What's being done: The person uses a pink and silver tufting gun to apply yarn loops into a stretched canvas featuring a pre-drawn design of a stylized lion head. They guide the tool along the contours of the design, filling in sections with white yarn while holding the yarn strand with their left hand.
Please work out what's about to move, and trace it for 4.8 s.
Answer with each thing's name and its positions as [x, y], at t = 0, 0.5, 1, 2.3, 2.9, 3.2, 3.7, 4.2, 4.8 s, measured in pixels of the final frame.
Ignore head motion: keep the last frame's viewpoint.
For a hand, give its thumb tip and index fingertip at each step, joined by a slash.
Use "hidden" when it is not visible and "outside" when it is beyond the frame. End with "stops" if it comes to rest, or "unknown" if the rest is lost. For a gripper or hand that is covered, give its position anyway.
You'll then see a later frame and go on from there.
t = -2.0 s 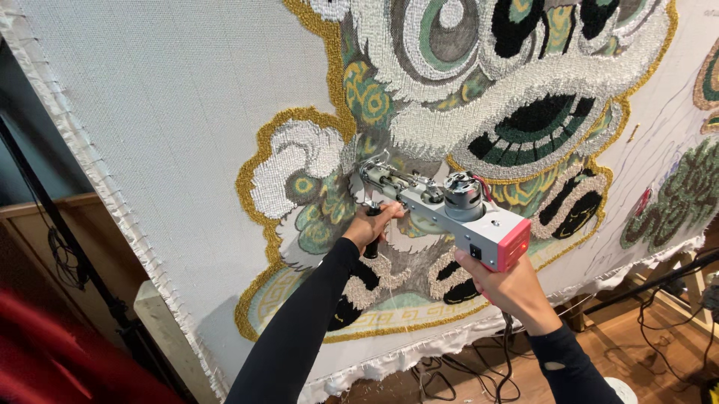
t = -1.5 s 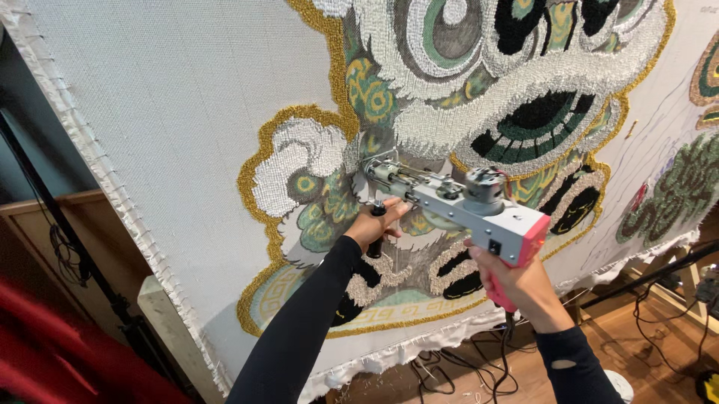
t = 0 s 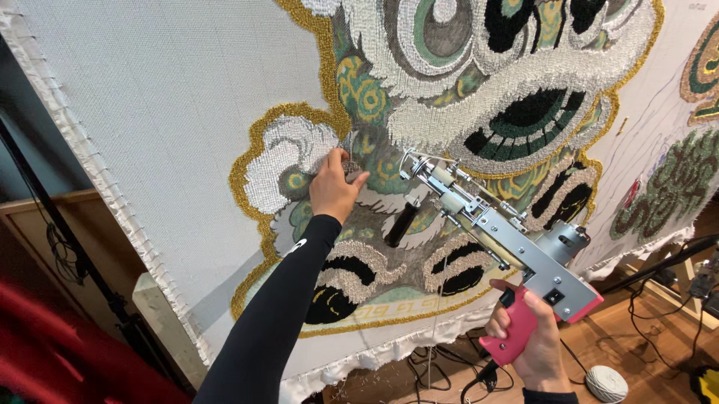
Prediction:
pink and silver tufting gun: [515, 252] [507, 257] [495, 247] [499, 246] [497, 230] [497, 218] [491, 213] [482, 206] [457, 197]
white yarn strand: [436, 325] [428, 324] [418, 303] [407, 306] [410, 292] [403, 287] [403, 285] [400, 279] [392, 263]
left hand: [366, 172]/[343, 159] [367, 181]/[342, 158] [400, 221]/[394, 219] [417, 239]/[414, 241] [415, 230]/[416, 231] [409, 216]/[411, 217] [408, 215]/[408, 220] [403, 209]/[405, 211] [390, 189]/[391, 193]
right hand: [530, 297]/[493, 283] [523, 306]/[488, 295] [515, 294]/[475, 286] [522, 290]/[489, 293] [517, 276]/[486, 278] [515, 262]/[485, 264] [506, 255]/[480, 260] [495, 246]/[472, 253] [454, 232]/[447, 242]

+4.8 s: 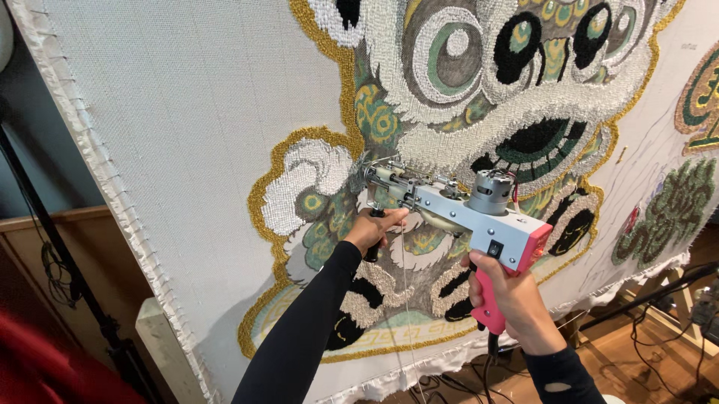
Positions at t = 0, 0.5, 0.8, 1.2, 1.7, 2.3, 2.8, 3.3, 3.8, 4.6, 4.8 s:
pink and silver tufting gun: [472, 220] [474, 207] [474, 204] [483, 206] [525, 225] [512, 228] [502, 220] [470, 217] [495, 219] [516, 225] [520, 224]
white yarn strand: [404, 286] [403, 276] [404, 273] [417, 272] [428, 293] [419, 300] [411, 299] [402, 291] [407, 299] [418, 302] [418, 305]
left hand: [403, 212]/[402, 216] [403, 201]/[403, 205] [404, 197]/[403, 202] [412, 204]/[408, 199] [438, 223]/[436, 226] [428, 228]/[428, 232] [420, 228]/[421, 234] [406, 216]/[406, 222] [415, 223]/[416, 224] [426, 228]/[426, 235] [428, 229]/[428, 235]
right hand: [474, 255]/[466, 265] [478, 242]/[471, 256] [480, 239]/[470, 249] [492, 245]/[472, 249] [558, 272]/[515, 267] [541, 272]/[506, 273] [525, 261]/[493, 266] [479, 254]/[465, 259] [514, 264]/[495, 264] [543, 271]/[510, 272] [551, 270]/[514, 270]

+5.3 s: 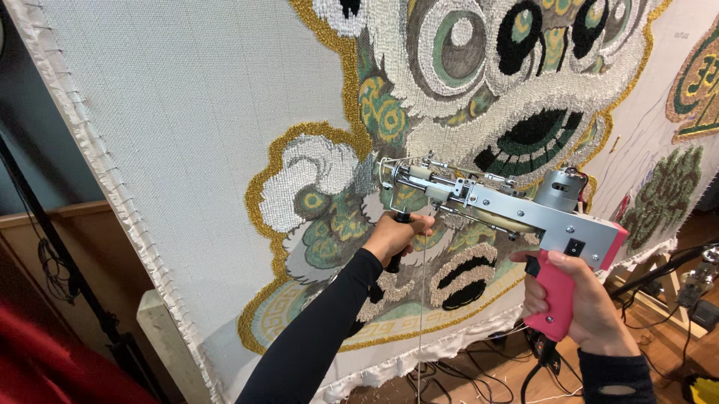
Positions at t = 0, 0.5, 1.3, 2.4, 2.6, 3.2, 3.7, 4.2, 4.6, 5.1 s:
pink and silver tufting gun: [522, 211] [515, 205] [472, 196] [479, 189] [480, 189] [521, 213] [533, 218] [518, 212] [514, 212] [506, 208]
white yarn strand: [422, 292] [419, 288] [401, 266] [396, 259] [404, 262] [438, 280] [443, 289] [435, 293] [426, 292] [427, 287]
left hand: [429, 219]/[430, 225] [426, 213]/[425, 220] [403, 193]/[402, 193] [404, 186]/[403, 182] [405, 186]/[406, 183] [439, 212]/[436, 206] [441, 217]/[441, 219] [432, 220]/[432, 224] [429, 222]/[426, 229] [428, 212]/[425, 219]
right hand: [554, 255]/[515, 258] [544, 245]/[509, 251] [482, 232]/[471, 244] [489, 225]/[476, 240] [494, 224]/[477, 233] [555, 260]/[517, 258] [574, 264]/[520, 263] [556, 258]/[516, 262] [551, 256]/[511, 261] [541, 251]/[500, 257]

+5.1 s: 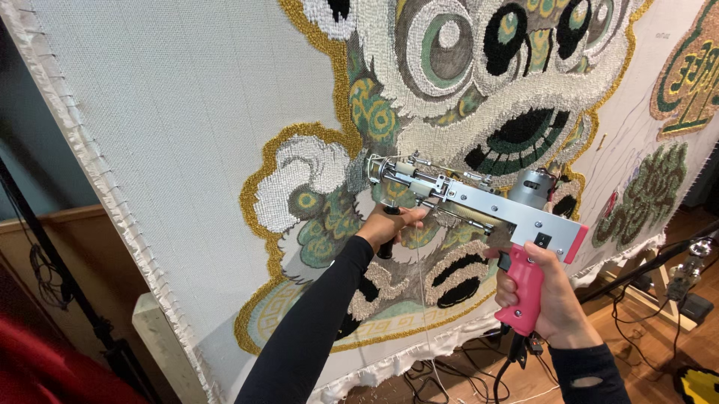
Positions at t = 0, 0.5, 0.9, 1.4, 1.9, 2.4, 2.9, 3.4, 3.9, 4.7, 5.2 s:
pink and silver tufting gun: [497, 206] [486, 202] [469, 191] [466, 189] [468, 185] [491, 187] [518, 208] [522, 213] [508, 211] [495, 206] [413, 241]
white yarn strand: [422, 286] [420, 278] [403, 272] [398, 266] [399, 265] [433, 262] [443, 276] [443, 285] [439, 289] [446, 290] [439, 321]
left hand: [422, 212]/[419, 220] [412, 205]/[409, 216] [396, 196]/[394, 210] [394, 189]/[393, 203] [394, 187]/[393, 197] [418, 194]/[412, 184] [431, 213]/[432, 218] [430, 221]/[428, 225] [422, 226]/[420, 230] [402, 235]/[406, 236] [341, 283]/[343, 281]
right hand: [530, 248]/[492, 255] [515, 237]/[479, 245] [490, 225]/[467, 239] [485, 219]/[466, 238] [488, 217]/[466, 237] [521, 225]/[486, 237] [556, 250]/[516, 259] [560, 255]/[512, 261] [545, 252]/[503, 263] [482, 342]/[491, 342] [630, 239]/[632, 213]

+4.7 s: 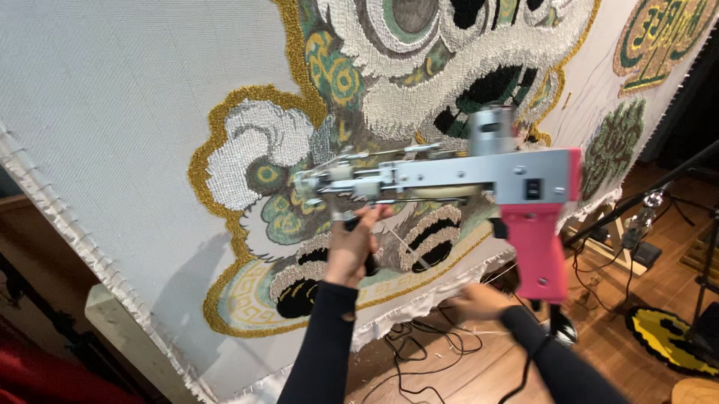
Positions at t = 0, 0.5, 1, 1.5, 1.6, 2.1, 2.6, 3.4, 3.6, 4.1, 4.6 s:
pink and silver tufting gun: [466, 174] [386, 215] [380, 262] [377, 271] [379, 268] [368, 266] [373, 236] [431, 202] [443, 192] [452, 171] [475, 171]
white yarn strand: [421, 260] [416, 291] [470, 92] [459, 211] [470, 210] [504, 274] [383, 359] [367, 304] [360, 290] [370, 280] [385, 279]
left hand: [375, 209]/[379, 210] [315, 262]/[317, 260] [314, 303]/[311, 304] [309, 312]/[309, 313] [312, 311]/[312, 310] [312, 311]/[317, 307] [316, 296]/[319, 291] [358, 228]/[352, 229] [362, 216]/[354, 217] [372, 195]/[370, 200] [391, 193]/[386, 204]
right hand: [457, 306]/[465, 306] [591, 198]/[593, 174] outside [486, 166]/[488, 177] [505, 168]/[515, 180] [561, 224]/[576, 235] [464, 206]/[428, 226] [478, 227]/[449, 240] [487, 220]/[456, 239] [479, 216]/[469, 215] [494, 219]/[481, 224]

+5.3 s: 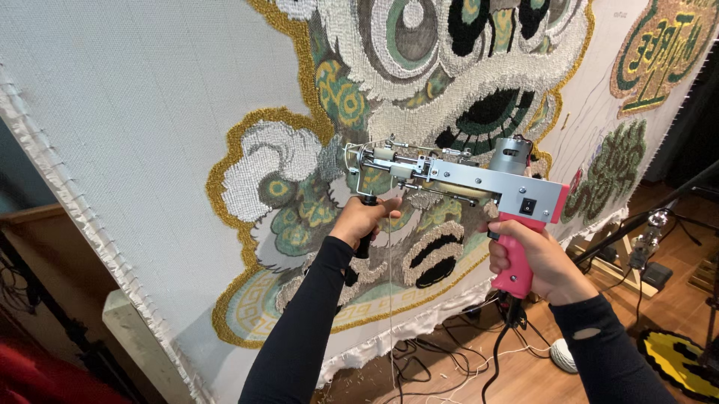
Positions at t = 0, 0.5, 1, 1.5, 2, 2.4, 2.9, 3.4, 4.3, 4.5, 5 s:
pink and silver tufting gun: [476, 181] [476, 178] [473, 173] [462, 170] [433, 170] [434, 174] [429, 166] [434, 164] [444, 169] [459, 165] [488, 181]
white yarn strand: [390, 286] [390, 282] [390, 279] [386, 271] [371, 263] [381, 263] [377, 256] [358, 261] [368, 254] [381, 260] [404, 267]
left hand: [397, 199]/[390, 213] [394, 198]/[397, 200] [395, 193]/[389, 207] [387, 190]/[380, 202] [365, 181]/[348, 198] [343, 192]/[325, 195] [333, 186]/[318, 181] [335, 182]/[319, 182] [355, 186]/[340, 196] [381, 182]/[372, 174] [407, 195]/[406, 198]
right hand: [495, 227]/[483, 232] [495, 224]/[492, 229] [490, 220]/[488, 224] [475, 213]/[468, 218] [441, 212]/[436, 217] [447, 218]/[439, 221] [438, 212]/[431, 219] [438, 208]/[434, 217] [451, 217]/[440, 220] [473, 215]/[455, 219] [507, 232]/[487, 233]

